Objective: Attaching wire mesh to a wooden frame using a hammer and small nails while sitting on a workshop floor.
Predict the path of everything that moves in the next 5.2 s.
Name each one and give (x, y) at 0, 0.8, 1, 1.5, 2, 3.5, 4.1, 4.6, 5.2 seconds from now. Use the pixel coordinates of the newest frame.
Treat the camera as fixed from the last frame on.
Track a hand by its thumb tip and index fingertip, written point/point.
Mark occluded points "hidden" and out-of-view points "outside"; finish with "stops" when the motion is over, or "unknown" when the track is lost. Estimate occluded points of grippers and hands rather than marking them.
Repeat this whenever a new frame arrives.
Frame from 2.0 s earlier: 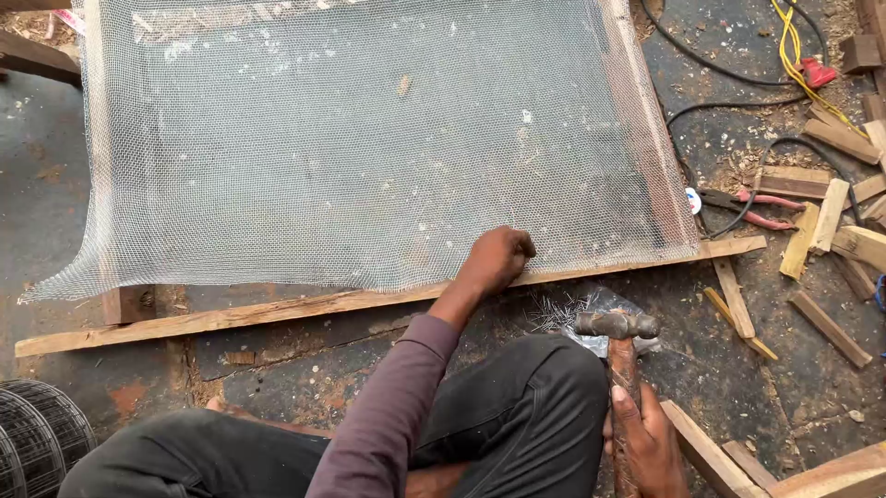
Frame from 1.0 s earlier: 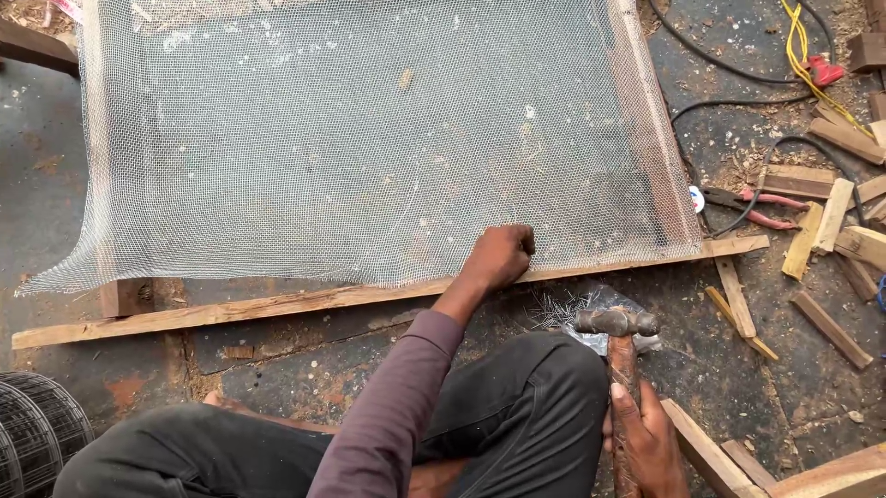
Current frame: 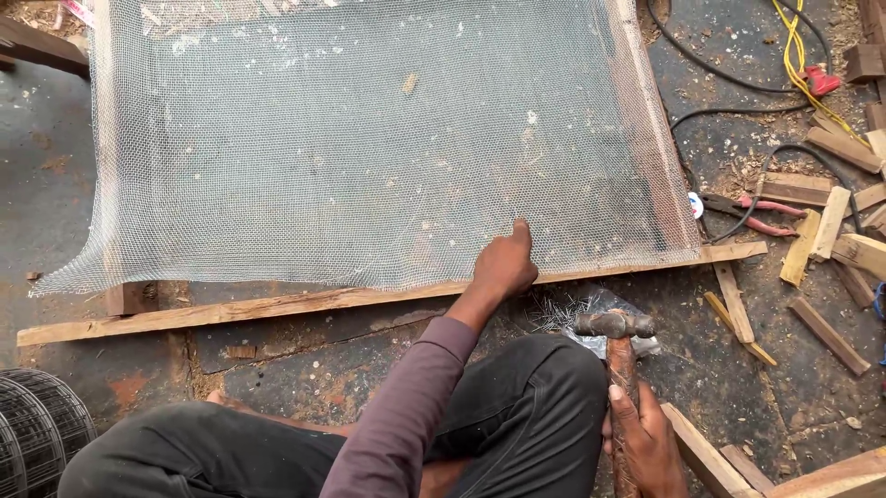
wooden-handled hammer: (622, 369) (586, 296) (582, 300) (589, 296) (585, 298) (586, 277) (570, 281) (581, 297) (597, 308)
left hand: (518, 261)/(515, 226) (519, 269)/(514, 255) (519, 268)/(514, 258) (521, 272)/(515, 262) (517, 274)/(514, 266) (503, 268)/(501, 243) (500, 267)/(497, 241) (500, 269)/(499, 245) (514, 272)/(513, 248)
right hand: (615, 381)/(608, 398) (587, 329)/(590, 277) (587, 321)/(586, 277) (595, 317)/(593, 272) (588, 322)/(592, 275) (586, 290)/(590, 258) (577, 306)/(579, 266) (589, 319)/(595, 297) (599, 338)/(608, 305)

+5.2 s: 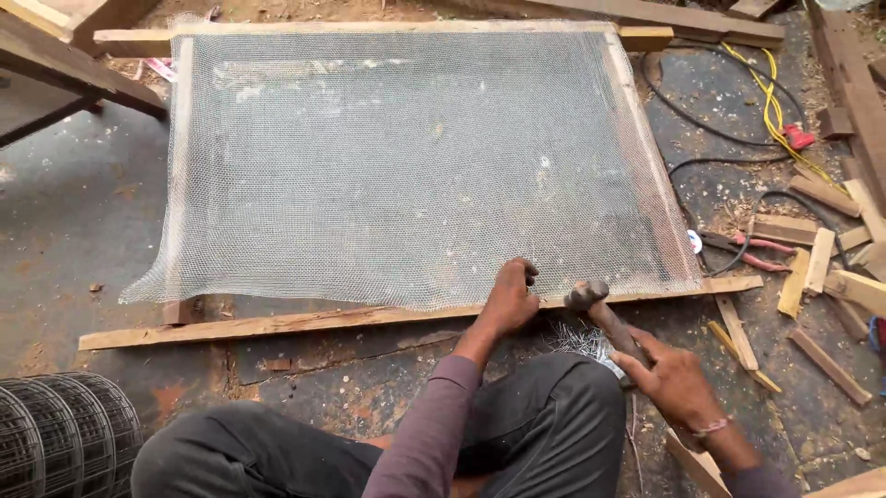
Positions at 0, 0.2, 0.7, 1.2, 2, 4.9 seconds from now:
wooden-handled hammer: (613, 329) (607, 340) (484, 356) (502, 377) stops
left hand: (532, 294)/(532, 272) (491, 297)/(503, 271) (437, 284)/(447, 273) (446, 308)/(450, 270) (431, 298)/(437, 275) (461, 304)/(479, 284)
right hand: (616, 358)/(623, 328) (619, 376)/(624, 336) (506, 377)/(497, 348) (590, 342)/(596, 307) (585, 338)/(590, 332) (602, 456)/(581, 478)

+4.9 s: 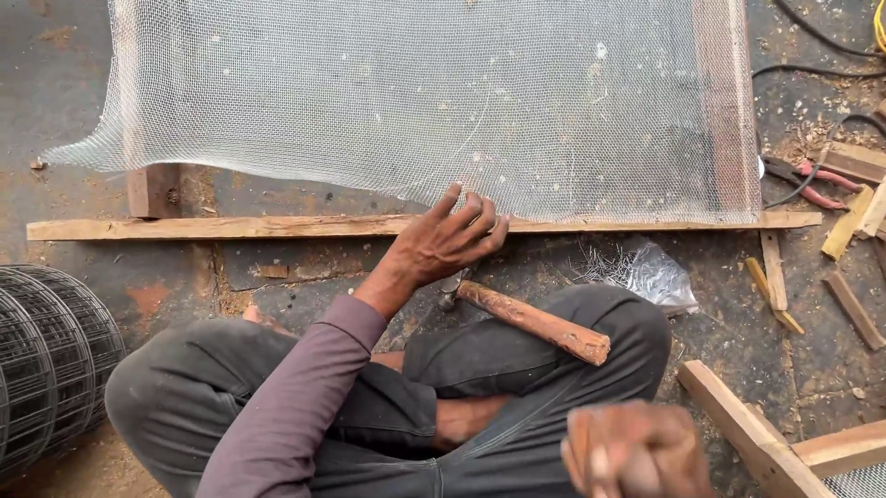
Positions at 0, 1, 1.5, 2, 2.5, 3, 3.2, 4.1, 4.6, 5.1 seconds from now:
small metal nail: hidden (586, 227) (521, 199) (508, 209) (501, 211) (497, 213) (495, 214) hidden hidden hidden
left hand: (481, 235)/(505, 215) (483, 228)/(489, 215) (480, 233)/(472, 225) (484, 235)/(473, 231) (483, 234)/(474, 231) (484, 233)/(473, 231) (484, 233)/(473, 232) (491, 203)/(480, 144) (490, 199)/(466, 134) (486, 195)/(469, 132)
right hand: (640, 430)/(614, 451) (631, 217)/(625, 204) (524, 195)/(529, 190) (509, 204)/(513, 200) (504, 204)/(510, 206) (502, 207)/(507, 207) (498, 207)/(504, 205) (499, 201)/(507, 205) (506, 201)/(502, 195) (502, 201)/(498, 193)

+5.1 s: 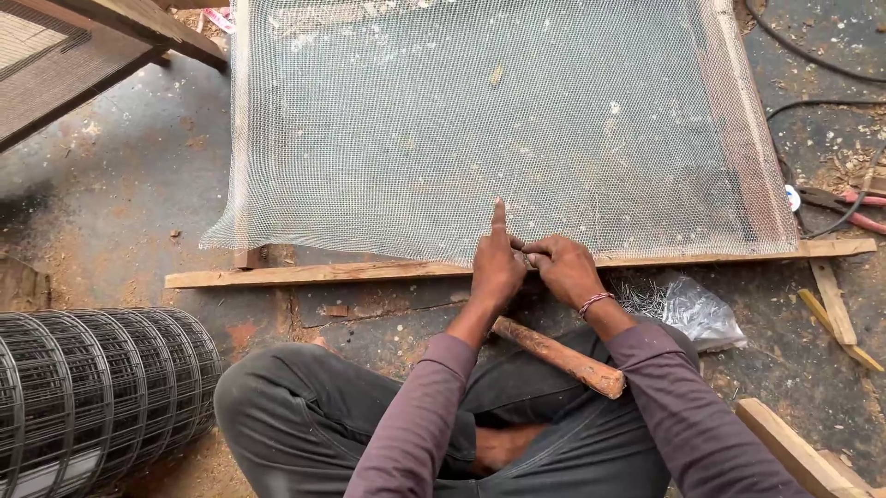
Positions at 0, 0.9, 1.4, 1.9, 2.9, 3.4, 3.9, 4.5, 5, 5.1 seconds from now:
wooden-handled hammer: (547, 350) (547, 350) (547, 350) (547, 350) (547, 350) (547, 350) (547, 350) (530, 371) (590, 315) (586, 305)
left hand: (515, 252)/(495, 199) (522, 256)/(494, 201) (528, 263)/(497, 208) (538, 260)/(545, 229) (521, 263)/(531, 256) (516, 256)/(528, 251) (519, 254)/(527, 253) (519, 256)/(524, 246) (524, 262)/(522, 247) (526, 263)/(521, 247)
right hand: (531, 257)/(528, 250) (529, 252)/(534, 255) (538, 264)/(535, 260) (563, 283)/(564, 270) (546, 269)/(546, 260) (548, 262)/(550, 264) (544, 283)/(549, 277) (550, 405)/(548, 370) (580, 345)/(580, 323) (574, 334)/(583, 302)

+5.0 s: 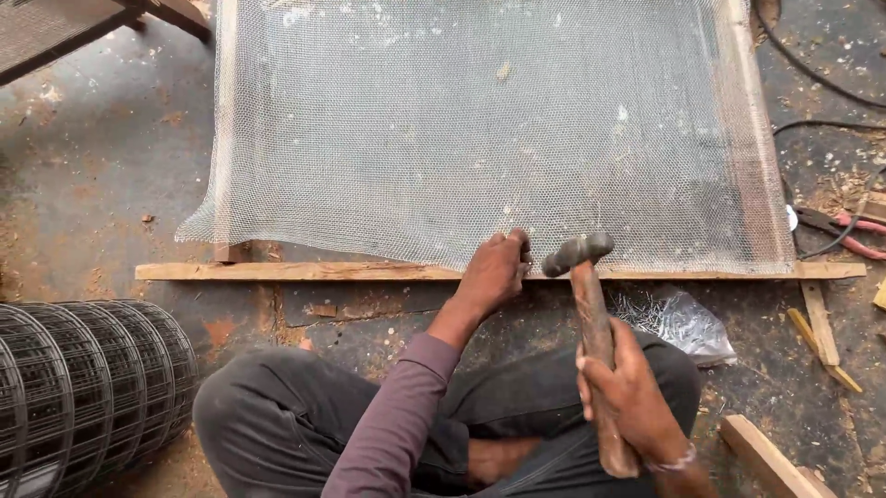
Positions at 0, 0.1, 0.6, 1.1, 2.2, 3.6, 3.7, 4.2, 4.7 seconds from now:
wooden-handled hammer: (594, 329) (590, 318) (580, 320) (577, 321) (558, 318) (584, 312) (605, 317) (610, 311) (608, 320)
left hand: (524, 265)/(523, 249) (526, 266)/(523, 249) (527, 267)/(524, 253) (527, 269)/(524, 256) (513, 272)/(521, 210) (504, 269)/(508, 204) (502, 271)/(505, 205) stops
right hand: (581, 360)/(581, 334) (575, 348)/(585, 313) (567, 348)/(583, 308) (556, 346)/(576, 309) (546, 337)/(567, 302) (585, 319)/(592, 301) (594, 323)/(595, 303) (592, 332)/(597, 300) (571, 355)/(601, 312)

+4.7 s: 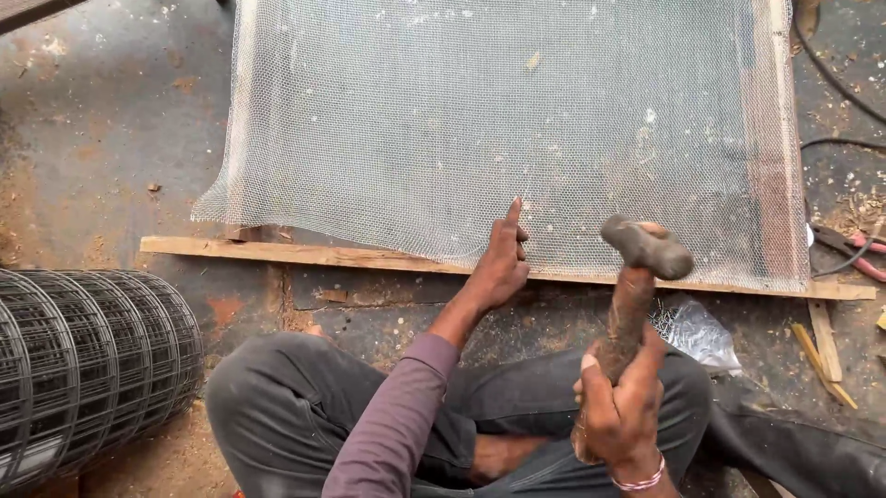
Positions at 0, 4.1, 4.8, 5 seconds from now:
wooden-handled hammer: (624, 329) (513, 377) stops
right hand: (583, 361)/(616, 319) outside (565, 225)/(565, 207) (573, 225)/(573, 208)

